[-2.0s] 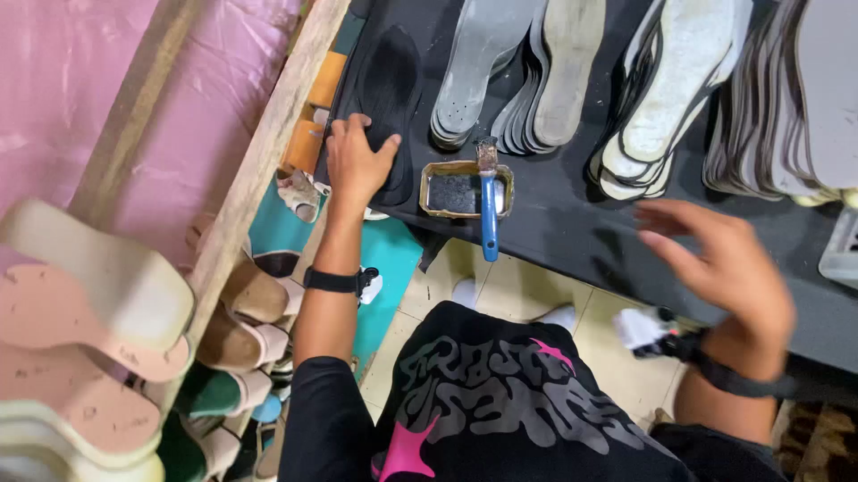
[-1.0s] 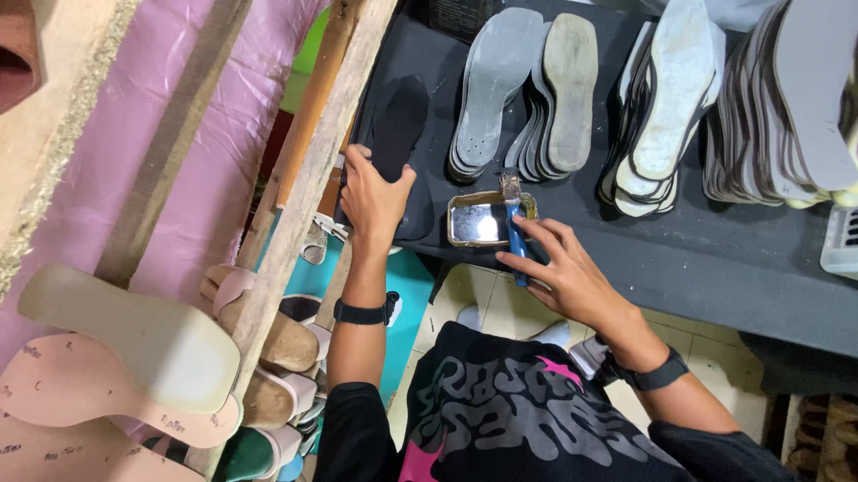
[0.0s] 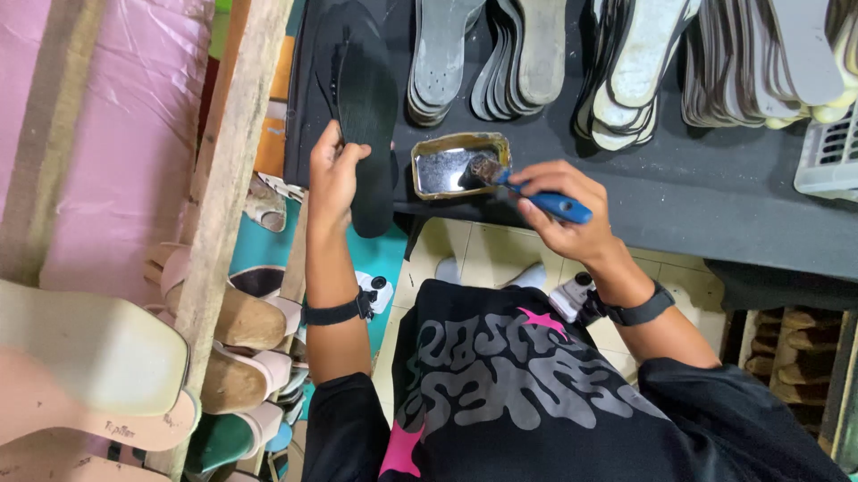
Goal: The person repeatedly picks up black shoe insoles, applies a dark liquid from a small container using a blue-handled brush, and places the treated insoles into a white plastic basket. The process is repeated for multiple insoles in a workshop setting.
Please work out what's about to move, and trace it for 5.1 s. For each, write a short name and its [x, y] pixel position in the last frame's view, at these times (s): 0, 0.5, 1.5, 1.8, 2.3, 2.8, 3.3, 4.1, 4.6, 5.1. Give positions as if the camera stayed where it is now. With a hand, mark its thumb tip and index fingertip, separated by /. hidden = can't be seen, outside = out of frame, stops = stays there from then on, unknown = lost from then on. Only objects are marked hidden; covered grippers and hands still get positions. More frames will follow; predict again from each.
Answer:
black insole: [366, 131] [371, 163] [387, 156] [398, 161] [435, 174] [584, 207] [778, 264] [817, 283] outside outside
blue-handled brush: [528, 191] [494, 182] [510, 199] [508, 192] [551, 183] outside outside outside outside outside
left hand: [366, 144]/[356, 150] [367, 175]/[366, 143] [333, 138]/[410, 141] [346, 144]/[416, 140] [383, 146]/[458, 143] [512, 177]/[556, 153] [671, 207]/[706, 193] [714, 225]/[745, 233] [777, 261]/[804, 243] [762, 252]/[780, 232]
right hand: [520, 199]/[527, 189] [495, 189]/[502, 177] [501, 206]/[507, 193] [503, 197]/[509, 184] [533, 195]/[532, 185] [745, 227]/[757, 201] outside outside outside outside

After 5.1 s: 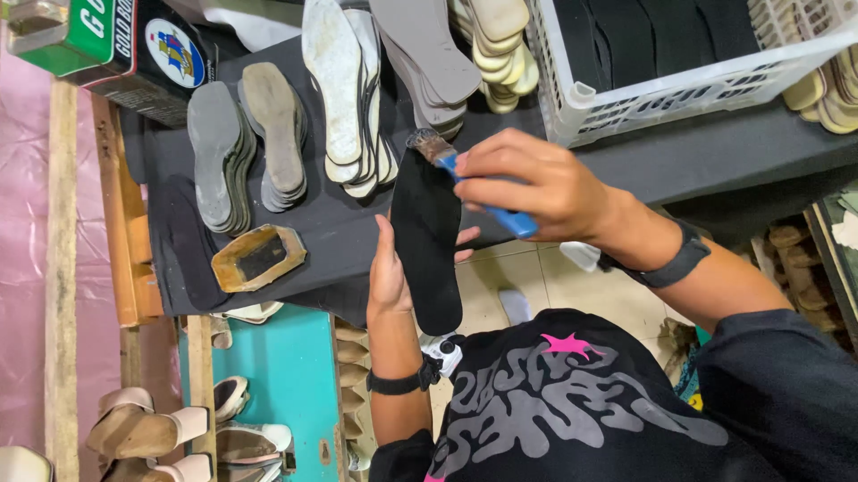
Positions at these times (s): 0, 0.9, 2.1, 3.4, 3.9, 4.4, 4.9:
black insole: [428, 234] [356, 236] [397, 242] [372, 222] [380, 220] [375, 202] [371, 200]
blue-handled brush: [471, 183] [381, 249] [414, 210] [375, 271] [367, 258] [371, 239] [380, 224]
left hand: [373, 215]/[426, 184] [307, 213]/[360, 191] [356, 220]/[401, 199] [334, 213]/[381, 199] [310, 208]/[368, 187] [342, 191]/[365, 184] [333, 184]/[363, 163]
right hand: [474, 206]/[465, 187] [387, 267]/[372, 254] [413, 223]/[406, 213] [382, 281]/[367, 278] [375, 271]/[357, 265] [378, 252]/[362, 245] [383, 234]/[369, 231]

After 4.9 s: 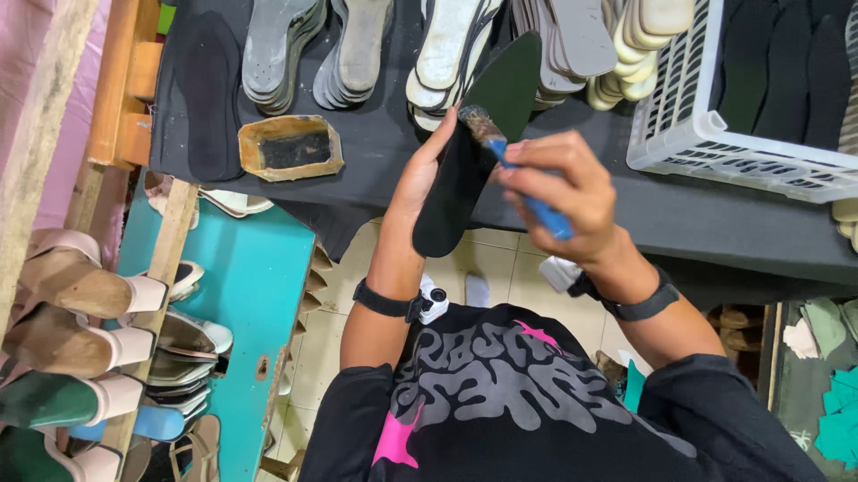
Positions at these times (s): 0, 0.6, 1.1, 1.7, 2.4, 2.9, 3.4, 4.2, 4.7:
black insole: [473, 145] [487, 112] [469, 99] [466, 103] [464, 97] [447, 108] [409, 99] [304, 88] [287, 104]
blue-handled brush: [516, 173] [518, 178] [506, 197] [530, 193] [511, 212] [503, 204] [484, 178] [339, 171] [395, 63]
left hand: [447, 108]/[482, 101] [456, 80]/[515, 81] [432, 64]/[490, 62] [430, 64]/[489, 61] [423, 61]/[485, 60] [406, 69]/[470, 62] [365, 60]/[432, 56] [252, 44]/[313, 28] [243, 71]/[300, 59]
right hand: [507, 186]/[507, 176] [508, 200]/[512, 189] [498, 221]/[498, 209] [520, 211]/[526, 196] [515, 225]/[515, 210] [499, 224]/[504, 211] [466, 194]/[472, 184] [303, 188]/[290, 174] [328, 42]/[330, 21]

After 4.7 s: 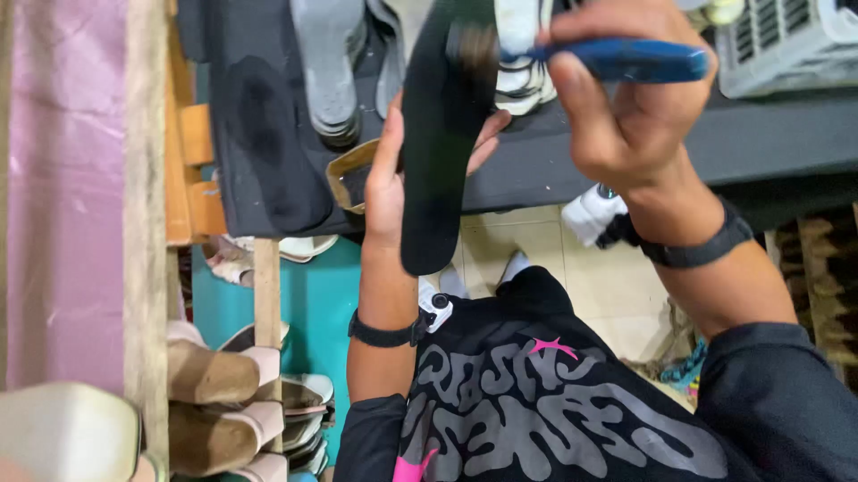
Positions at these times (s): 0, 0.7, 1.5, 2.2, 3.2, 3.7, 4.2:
black insole: [441, 131] [545, 121] [414, 138] [311, 171] [842, 134] outside outside
blue-handled brush: [576, 56] [729, 62] [594, 72] [405, 169] [417, 170] stops
left hand: [394, 108]/[444, 78] [495, 109]/[539, 72] [366, 137]/[398, 94] [267, 180]/[294, 144] [839, 81]/[844, 80] outside outside
right hand: [562, 50]/[568, 25] [737, 48]/[748, 17] [611, 60]/[602, 47] [424, 201]/[395, 181] outside outside outside

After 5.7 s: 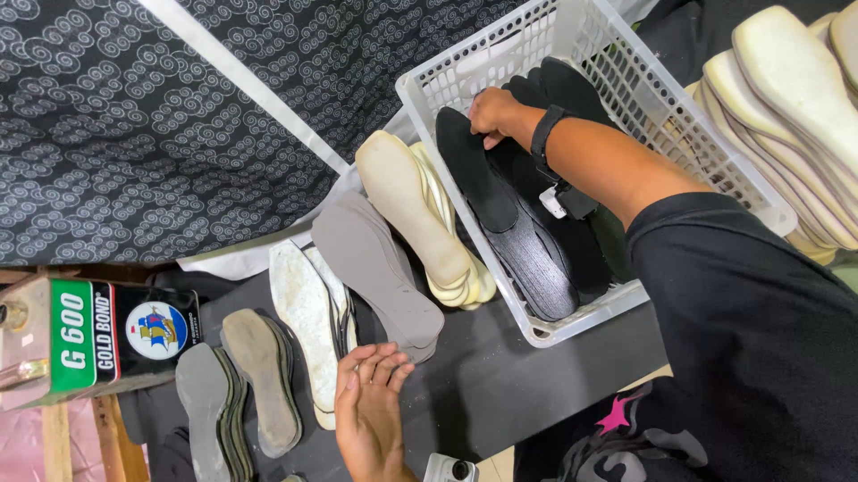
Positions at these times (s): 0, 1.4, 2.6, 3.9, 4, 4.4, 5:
black insole: [179, 459] [179, 459] [193, 464] outside outside outside outside
left hand: [349, 372]/[370, 347] outside outside outside outside outside outside
right hand: [477, 136]/[478, 128] [294, 476]/[283, 454] outside outside outside outside outside

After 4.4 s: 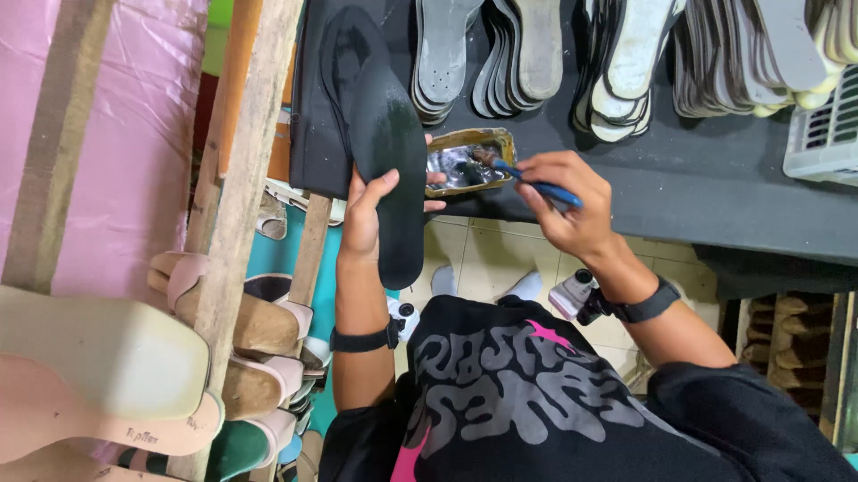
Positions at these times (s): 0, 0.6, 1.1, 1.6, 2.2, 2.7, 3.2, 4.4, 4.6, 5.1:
black insole: [393, 171] [447, 175] [491, 191] [476, 187] [490, 191] [494, 193] [497, 182] [514, 192] stops
blue-handled brush: [527, 178] [619, 152] [574, 153] [514, 202] [563, 157] [568, 156] [589, 142] [561, 269] [591, 253] [572, 287]
left hand: [396, 178]/[401, 129] [398, 151]/[478, 142] [462, 159]/[522, 153] [442, 145]/[506, 142] [440, 147]/[522, 149] [448, 147]/[528, 154] [448, 140]/[535, 143] [479, 137]/[554, 135] [481, 139]/[560, 143] [485, 135]/[560, 132]
right hand: [523, 187]/[528, 175] [634, 157]/[655, 141] [596, 165]/[627, 155] [547, 230]/[564, 214] [585, 213]/[631, 177] [600, 198]/[632, 180] [637, 181]/[661, 163] [593, 310]/[603, 297] [629, 288]/[646, 283] [599, 321]/[608, 312]

